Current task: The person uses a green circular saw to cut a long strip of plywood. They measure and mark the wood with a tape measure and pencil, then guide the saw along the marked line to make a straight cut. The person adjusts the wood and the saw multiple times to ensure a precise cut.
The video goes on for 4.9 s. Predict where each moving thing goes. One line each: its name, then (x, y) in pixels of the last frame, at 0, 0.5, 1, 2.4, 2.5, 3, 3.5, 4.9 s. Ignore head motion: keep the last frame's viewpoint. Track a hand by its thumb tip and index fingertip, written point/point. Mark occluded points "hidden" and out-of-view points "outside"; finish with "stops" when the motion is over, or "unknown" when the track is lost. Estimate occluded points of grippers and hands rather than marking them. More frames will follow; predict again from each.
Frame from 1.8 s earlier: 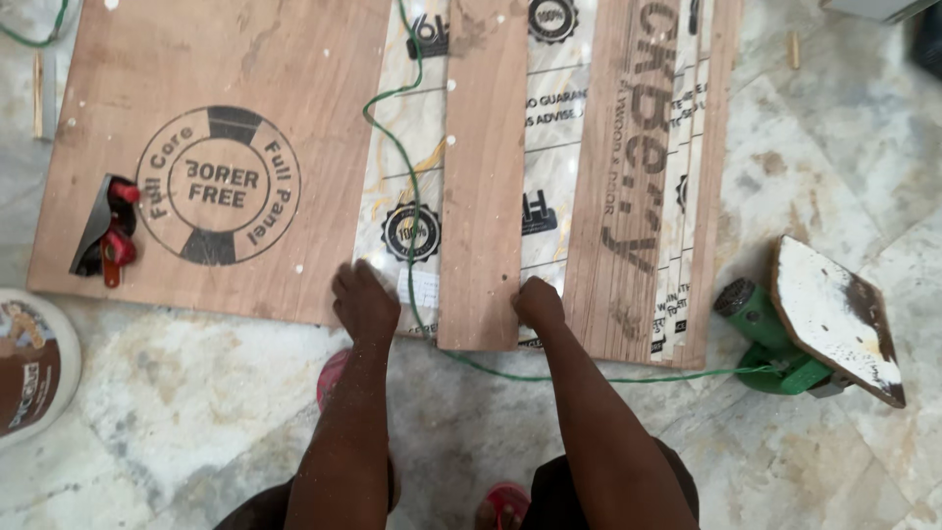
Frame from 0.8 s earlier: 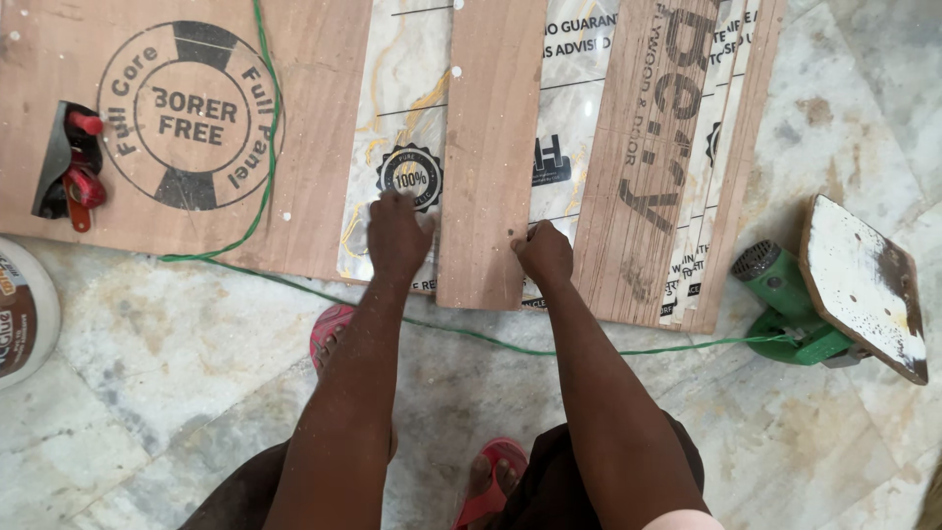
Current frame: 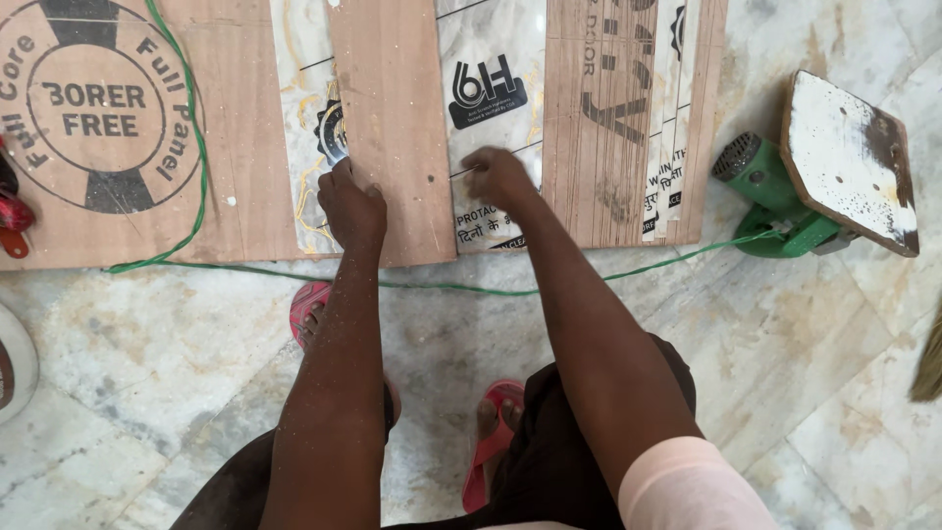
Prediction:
narrow plain plywood strip: (393, 130) (389, 77) outside outside stops
left hand: (375, 191)/(346, 162) (375, 188)/(353, 172) (342, 174)/(328, 164) (448, 193)/(464, 138) (445, 188)/(459, 127) (479, 166)/(447, 127) (449, 126)/(439, 131) (502, 162)/(471, 145)
right hand: (470, 178)/(465, 167) (461, 205)/(462, 197) (434, 204)/(437, 194) (532, 160)/(539, 152) (534, 160)/(541, 152) (528, 153)/(525, 157) (535, 153)/(529, 157) (528, 160)/(527, 150)

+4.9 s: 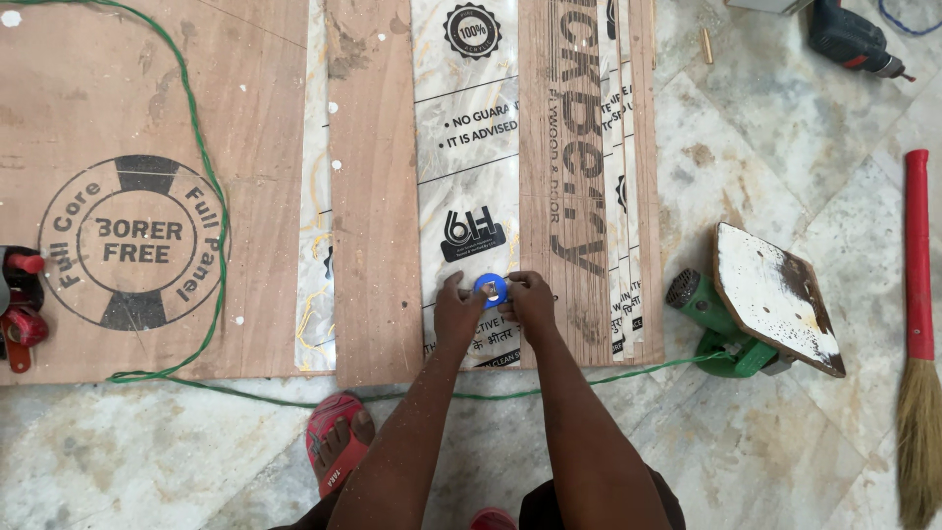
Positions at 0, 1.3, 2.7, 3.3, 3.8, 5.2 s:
blue tape measure: (490, 290) (419, 351) (503, 286) (446, 295) (455, 297) (482, 305)
orange pencil: hidden (449, 268) (537, 272) (540, 294) (535, 288) (554, 301)
left hand: (486, 288)/(459, 273) (410, 367)/(425, 333) (518, 301)/(502, 278) (451, 293)/(446, 290) (448, 296)/(451, 292) (480, 307)/(476, 301)
right hand: (508, 287)/(507, 279) (443, 273)/(456, 273) (523, 294)/(529, 290) (530, 307)/(530, 303) (524, 299)/(527, 301) (546, 295)/(538, 305)

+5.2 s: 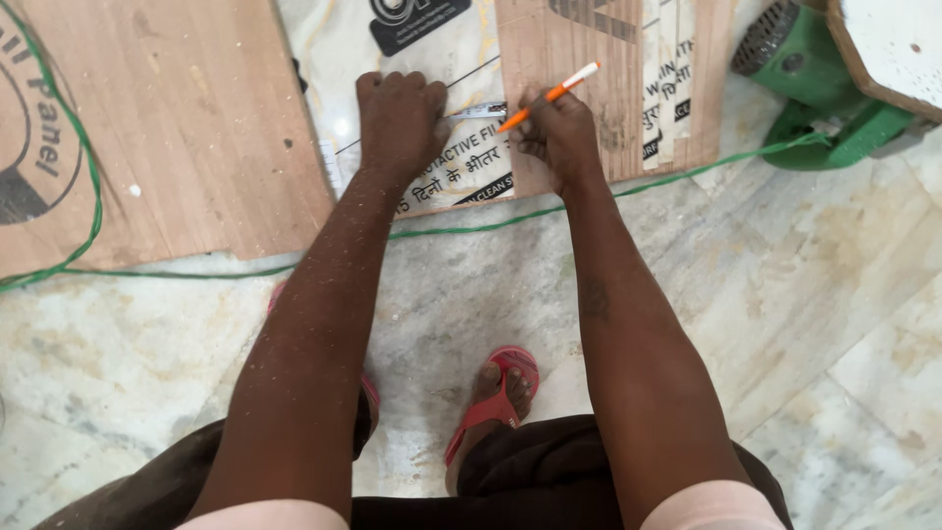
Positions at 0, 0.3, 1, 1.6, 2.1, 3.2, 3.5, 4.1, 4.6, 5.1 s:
narrow plain plywood strip: (235, 125) (235, 125) (235, 125) (235, 125) (235, 125) (235, 125) (235, 125) (235, 125) (226, 109) (247, 105)
blue tape measure: (446, 121) (419, 174) (420, 171) (422, 171) (420, 174) (445, 127) (401, 127) (113, 156) (42, 168) (42, 168)
orange pencil: (548, 97) (539, 115) (530, 119) (531, 120) (528, 120) (558, 111) (580, 57) (261, 156) (148, 128) (148, 128)
left hand: (444, 125)/(436, 116) (441, 126)/(435, 118) (439, 125)/(436, 120) (441, 127)/(437, 121) (439, 125)/(436, 120) (438, 119)/(437, 111) (386, 61)/(385, 70) (64, 121)/(42, 130) (160, 165)/(100, 141) (227, 148)/(197, 143)
right hand: (535, 88)/(526, 108) (498, 117)/(497, 112) (485, 118)/(488, 114) (487, 119)/(490, 115) (485, 122)/(489, 119) (518, 104)/(521, 108) (542, 36)/(535, 30) (242, 151)/(218, 122) (270, 118)/(258, 78) (323, 183)/(323, 152)

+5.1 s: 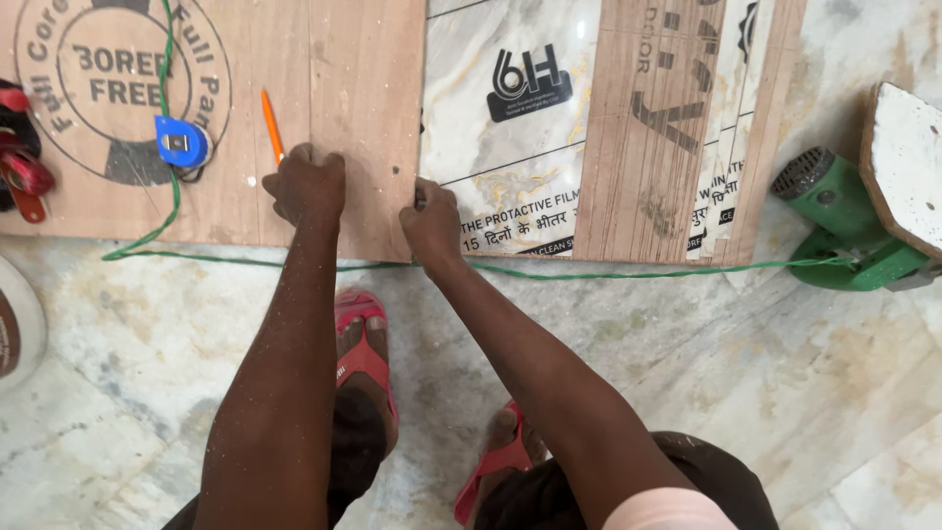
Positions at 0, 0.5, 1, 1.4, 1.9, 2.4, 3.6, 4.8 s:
narrow plain plywood strip: (365, 130) (491, 141) (495, 144) (497, 142) (494, 148) (497, 157) (495, 142) (494, 146)
left hand: (336, 160)/(309, 151) (450, 166)/(442, 156) (462, 168)/(449, 154) (462, 179)/(451, 164) (461, 186)/(450, 171) (461, 188)/(449, 177) stops
right hand: (408, 206)/(414, 180) (541, 214)/(546, 191) (563, 231)/(549, 218) (563, 242)/(545, 221) (565, 246)/(545, 226) (567, 227)/(550, 223) (559, 237)/(547, 226) (558, 217)/(547, 215)

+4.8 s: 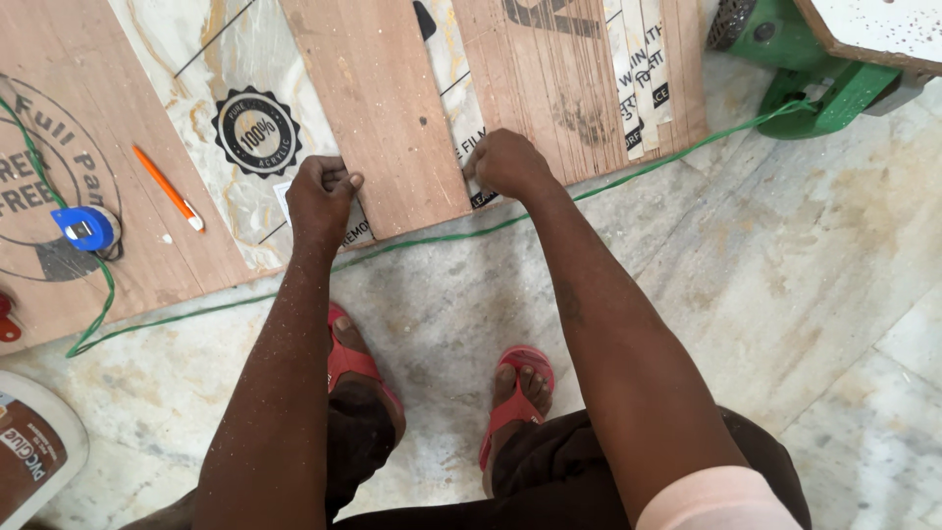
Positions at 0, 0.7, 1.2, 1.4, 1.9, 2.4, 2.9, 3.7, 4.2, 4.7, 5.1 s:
narrow plain plywood strip: (383, 115) (379, 120) (373, 123) (370, 119) (373, 115) (371, 119) (366, 114) (395, 129) (388, 122) stops
left hand: (357, 175)/(344, 169) (337, 167)/(352, 185) (323, 166)/(345, 165) (321, 165)/(344, 164) (324, 166)/(348, 166) (325, 168)/(347, 166) (320, 167)/(342, 166) (360, 182)/(340, 201) (370, 192)/(351, 198) stops
right hand: (477, 166)/(467, 167) (473, 152)/(467, 160) (460, 124)/(449, 129) (457, 121)/(448, 129) (463, 127)/(453, 131) (451, 131)/(442, 139) (463, 152)/(469, 166) (493, 156)/(491, 156) (481, 181)/(466, 167) stops

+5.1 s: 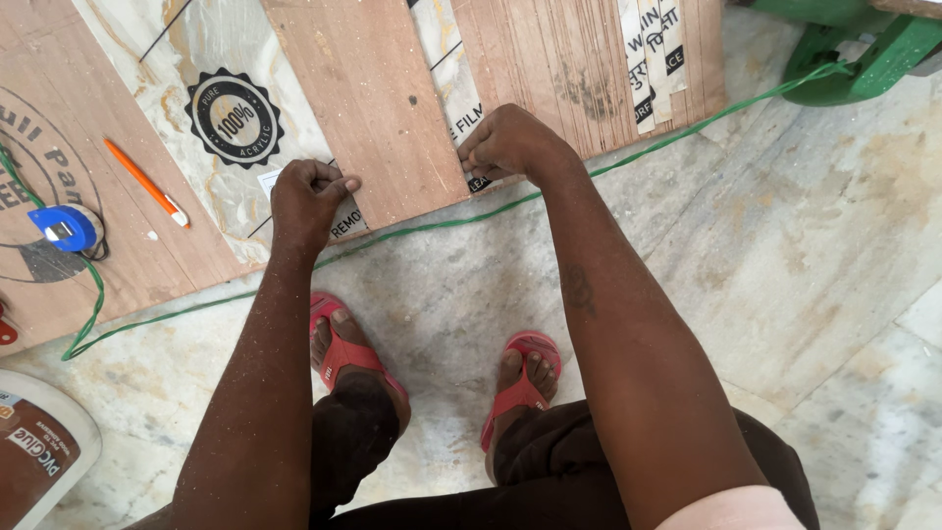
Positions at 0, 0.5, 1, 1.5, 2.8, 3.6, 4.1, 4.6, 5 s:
narrow plain plywood strip: (371, 109) (371, 108) (370, 106) (372, 104) (353, 44) outside outside (317, 24) (334, 43)
green power cord: (99, 309) (99, 309) (99, 309) (99, 309) (423, 237) (426, 326) (426, 326) (408, 436) (425, 502)
green circular saw: (854, 32) (854, 32) (854, 32) (854, 32) (854, 32) (854, 32) outside outside (678, 92)
left hand: (357, 182)/(339, 187) (358, 182)/(339, 186) (358, 182)/(338, 185) (357, 183)/(337, 185) (404, 153)/outside (402, 156)/outside (403, 158)/outside (396, 161)/(347, 1) (396, 161)/(344, 2)
right hand: (474, 162)/(463, 156) (459, 157)/(466, 156) (458, 157)/(467, 156) (459, 156)/(466, 158) (455, 236)/(458, 231) (719, 198)/(714, 195) (871, 53)/(856, 45) outside (708, 147)/(732, 108)

